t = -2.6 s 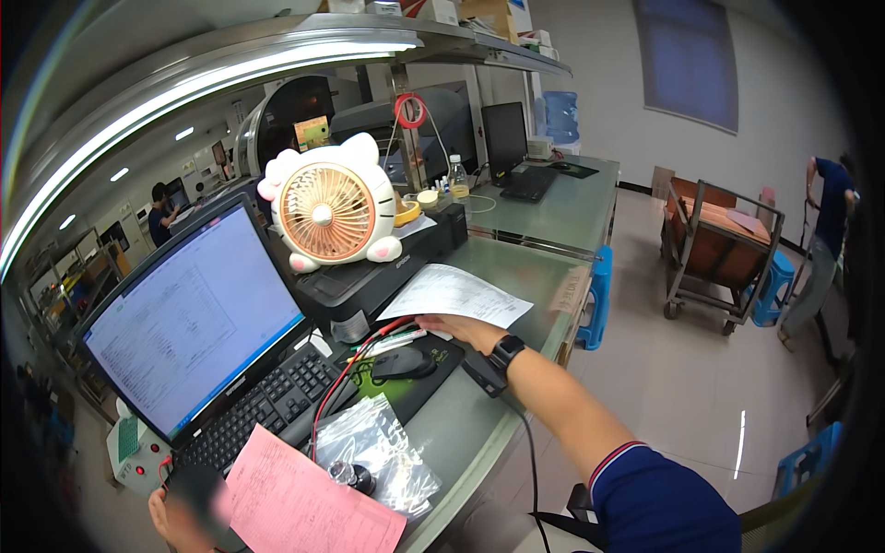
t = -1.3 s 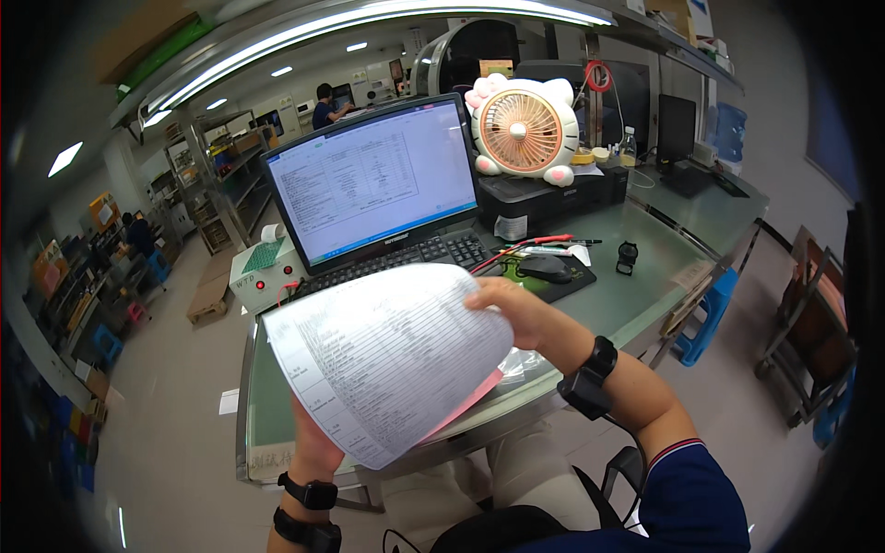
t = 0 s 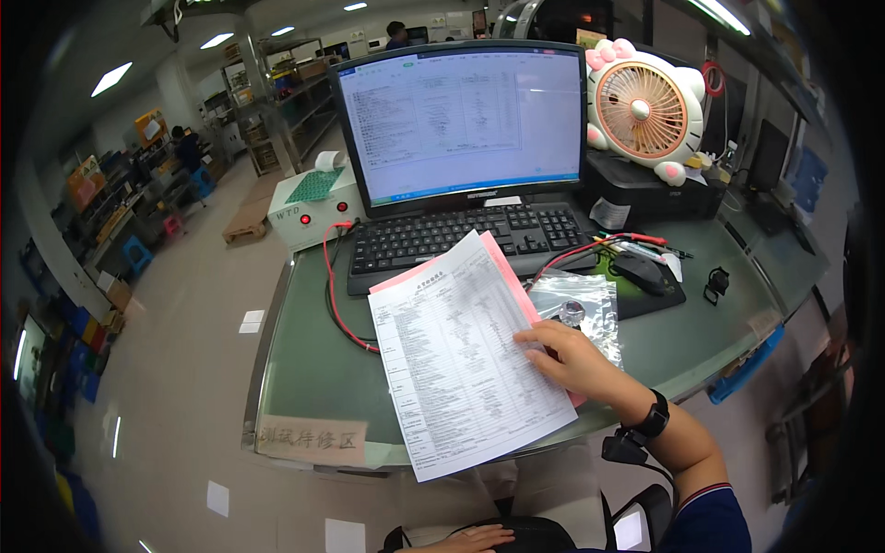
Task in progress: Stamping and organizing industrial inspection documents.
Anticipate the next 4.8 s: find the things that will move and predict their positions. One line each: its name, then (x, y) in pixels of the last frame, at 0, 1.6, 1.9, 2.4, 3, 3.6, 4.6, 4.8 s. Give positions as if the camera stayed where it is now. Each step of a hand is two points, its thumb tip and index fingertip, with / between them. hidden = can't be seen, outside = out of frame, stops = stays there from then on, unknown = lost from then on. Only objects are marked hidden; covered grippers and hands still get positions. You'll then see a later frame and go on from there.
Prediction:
white printed inspection sheet: (467, 354) (449, 354) (439, 338) (474, 345) (461, 341) stops
pink paper forms: (509, 279) (466, 348) stops
round stamp with clear handle: (571, 315) (571, 315) (571, 315) (563, 314) (549, 359) (544, 347) (592, 317) (582, 331)
black round stamp cap: (555, 342) (555, 342) (555, 342) (549, 358) (541, 377) (512, 370) (502, 407) (504, 407)
left hand: outside/(511, 539) (459, 464)/(466, 423) (441, 444)/(452, 414) (485, 442)/(508, 415) (508, 449)/(510, 407) (532, 402)/(507, 364) (501, 433)/(514, 403) (503, 435)/(515, 403)
right hand: (532, 357)/(520, 339) (529, 356)/(517, 329) (559, 328)/(560, 279) (552, 331)/(549, 302) (537, 371)/(530, 339) (528, 345)/(536, 343) (602, 289)/(591, 308) (589, 311)/(590, 318)

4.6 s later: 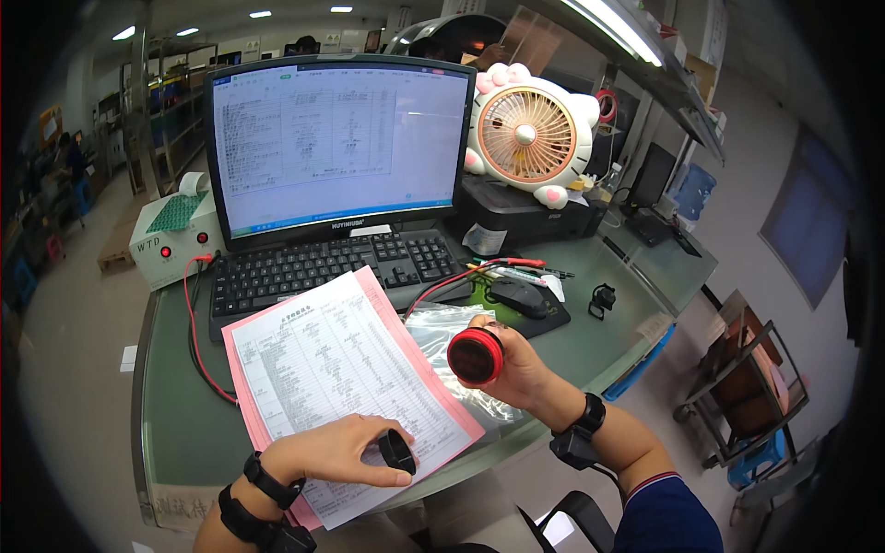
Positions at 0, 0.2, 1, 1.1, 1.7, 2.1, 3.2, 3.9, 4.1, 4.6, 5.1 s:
white printed inspection sheet: (343, 384) (343, 384) (343, 384) (343, 384) (343, 384) (343, 384) (343, 384) (341, 374) (332, 363) (330, 363) (330, 370)
round stamp with clear handle: (480, 353) (471, 368) (449, 431) (447, 431) (448, 435) (452, 395) (522, 332) (539, 326) stops
black round stamp cap: (396, 452) (398, 451) (404, 454) (405, 455) (405, 457) (387, 433) (512, 346) (525, 342) stops
left hand: (402, 480)/(407, 445) (404, 481)/(409, 445) (414, 482)/(406, 447) (411, 485)/(406, 448) (411, 486)/(400, 454) (401, 458)/(401, 436) (416, 493)/(403, 421) (346, 489)/(345, 476) (321, 459)/(314, 450) (319, 463)/(312, 457) (336, 481)/(314, 482)
right hand: (487, 322)/(477, 341) (475, 345)/(477, 352) (433, 435)/(450, 413) (427, 433)/(452, 414) (428, 436)/(449, 418) (443, 379)/(458, 380) (508, 330)/(524, 320) (491, 380)/(488, 353) (470, 389)/(448, 369) (448, 372)/(427, 353) (454, 390)/(433, 383)

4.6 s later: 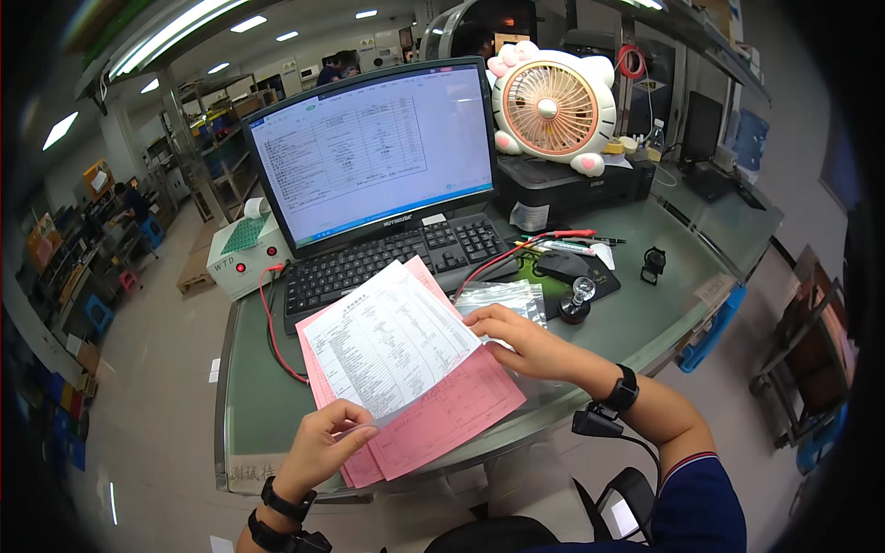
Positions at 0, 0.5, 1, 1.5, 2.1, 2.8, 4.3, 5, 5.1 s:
white printed inspection sheet: (390, 346) (391, 352) (435, 417) (431, 400) (430, 392) (432, 392) (438, 394) (429, 392) (429, 391)
left hand: (370, 429)/(366, 425) (386, 446)/(367, 447) (413, 490)/(430, 464) (415, 502)/(409, 478) (451, 481)/(470, 430) unknown
right hand: (491, 346)/(467, 329) (498, 363)/(476, 357) (524, 406)/(509, 400) (501, 380)/(503, 371) (496, 366)/(492, 352) (492, 367)/(476, 361) (497, 369)/(478, 360) stops

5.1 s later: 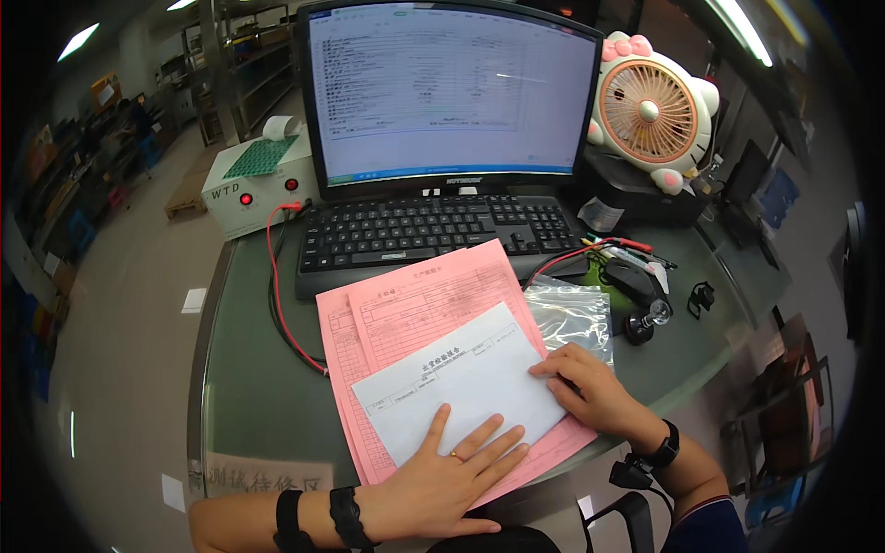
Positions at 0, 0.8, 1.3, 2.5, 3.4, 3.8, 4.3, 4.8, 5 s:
white printed inspection sheet: (459, 388) (469, 385) (463, 382) (494, 166) (402, 286) (411, 293) stops
left hand: (500, 524)/(521, 448) (492, 512)/(504, 448) (466, 465)/(470, 455) (365, 379)/(362, 379) (380, 281)/(424, 266) (401, 285)/(427, 268) (423, 318)/(435, 292) (423, 306)/(440, 285) (418, 303)/(436, 283)
right hand: (556, 386)/(538, 371) (563, 476)/(570, 406) (511, 447)/(508, 433) (560, 203)/(550, 210) (464, 324)/(445, 271) (469, 330)/(444, 287) (472, 347)/(433, 318) (471, 342)/(428, 317) (476, 342)/(435, 312)

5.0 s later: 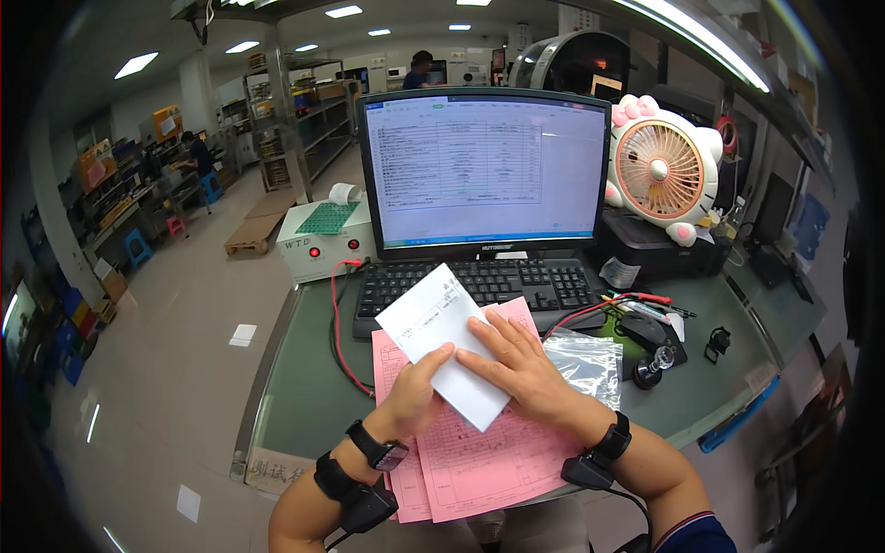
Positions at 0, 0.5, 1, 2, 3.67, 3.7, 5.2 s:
white printed inspection sheet: (441, 343) (492, 374) (479, 361) (449, 340) (538, 420) (529, 422) (517, 416)
left hand: (448, 345)/(465, 331) (476, 382)/(488, 367) (460, 366)/(473, 357) (432, 344)/(437, 327) (386, 328)/(386, 328) (418, 350)/(419, 346) (506, 436)/(501, 434)
right hand: (495, 380)/(459, 351) (509, 351)/(489, 332) (510, 345)/(490, 330) (482, 369)/(486, 360) (556, 373)/(556, 381) (551, 372)/(552, 377) (562, 375)/(571, 349)

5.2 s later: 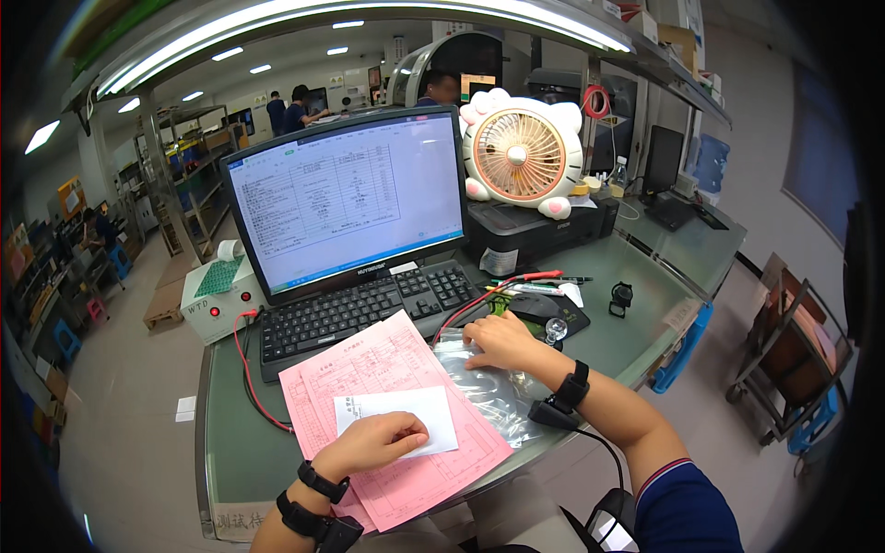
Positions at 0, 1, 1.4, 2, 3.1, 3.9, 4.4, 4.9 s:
white printed inspection sheet: (398, 415) (398, 415) (398, 415) (398, 415) (398, 415) (409, 268) (373, 373) (379, 334)
clear plastic zip bag: (484, 380) (342, 299) (376, 385) (375, 407) (382, 401) (336, 382) (311, 391) (311, 381)
left hand: (424, 439)/(421, 438) (426, 446)/(424, 441) (363, 380)/(378, 381) (365, 378)/(375, 391) (359, 391)/(363, 404) (332, 368)/(340, 381) (339, 365)/(353, 373) (345, 372)/(337, 357)
right hand: (469, 370)/(470, 344) (418, 278)/(417, 296) (384, 358)/(382, 364) (377, 388)/(379, 388) (386, 386)/(387, 396) (428, 318)/(427, 313) (385, 378)/(389, 373) (400, 372)/(390, 356)

